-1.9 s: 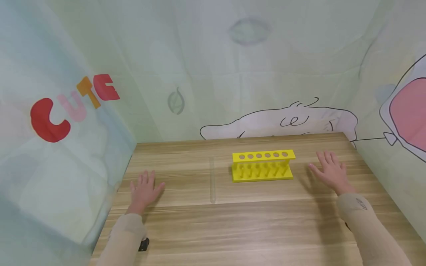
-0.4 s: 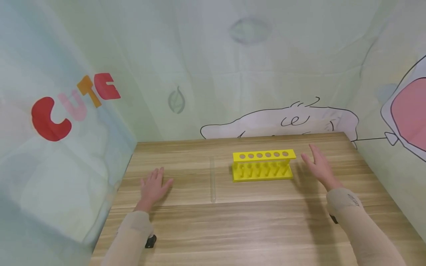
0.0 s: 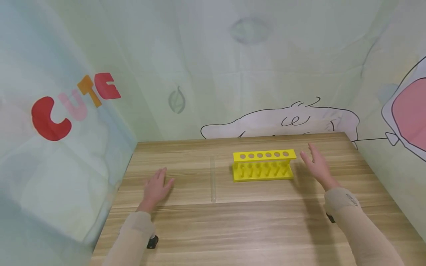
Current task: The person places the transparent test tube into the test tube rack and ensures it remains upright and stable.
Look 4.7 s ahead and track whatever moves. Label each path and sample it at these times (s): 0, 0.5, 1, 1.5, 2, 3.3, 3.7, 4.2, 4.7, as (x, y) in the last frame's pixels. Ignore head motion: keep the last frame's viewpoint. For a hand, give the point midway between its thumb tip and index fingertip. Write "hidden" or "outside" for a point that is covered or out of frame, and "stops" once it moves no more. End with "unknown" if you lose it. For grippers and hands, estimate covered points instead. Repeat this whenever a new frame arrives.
left hand: (163, 172) (167, 172) (171, 172) (172, 172) (175, 171) (182, 171) stops
right hand: (296, 146) (295, 144) (294, 144) (292, 144) (289, 145) (283, 147) stops

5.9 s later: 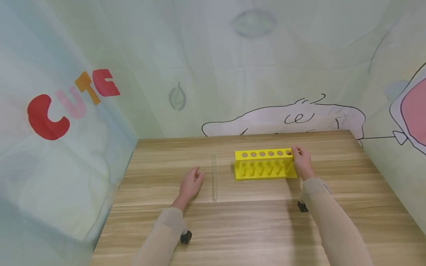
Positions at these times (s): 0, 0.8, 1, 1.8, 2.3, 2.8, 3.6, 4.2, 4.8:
left hand: (194, 169) (198, 168) (200, 168) (203, 166) (203, 164) (204, 163) (205, 162) (207, 164) (209, 165)

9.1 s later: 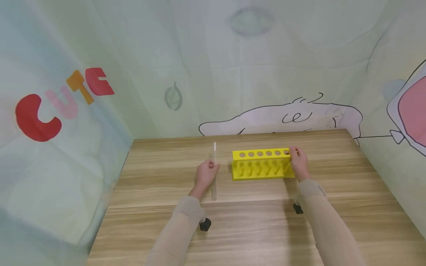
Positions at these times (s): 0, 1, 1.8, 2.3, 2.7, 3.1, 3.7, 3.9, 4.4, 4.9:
transparent test tube: (214, 170) (215, 166) (217, 161) (219, 158) (220, 157) (222, 157) (224, 156) (224, 155) (226, 151) (226, 149)
left hand: (210, 164) (211, 160) (212, 154) (215, 153) (215, 153) (217, 153) (219, 152) (219, 152) (220, 147) (221, 145)

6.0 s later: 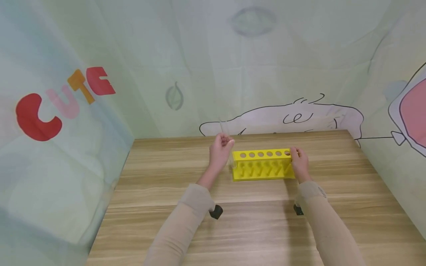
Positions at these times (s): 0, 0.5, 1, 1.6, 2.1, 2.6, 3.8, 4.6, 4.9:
transparent test tube: (228, 143) (227, 142) (227, 139) (228, 137) (231, 136) (234, 136) (235, 135) (237, 135) (239, 135)
left hand: (224, 138) (223, 137) (222, 135) (224, 133) (227, 132) (229, 132) (230, 129) (232, 131) (234, 131)

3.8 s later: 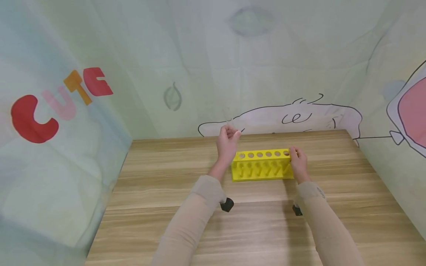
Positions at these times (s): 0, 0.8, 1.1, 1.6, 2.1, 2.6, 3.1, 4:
transparent test tube: (234, 136) (237, 135) (238, 135) (240, 136) (241, 138) (241, 140) (242, 142) (242, 145)
left hand: (229, 130) (232, 132) (233, 131) (235, 133) (236, 135) (237, 136) (238, 139) (238, 141)

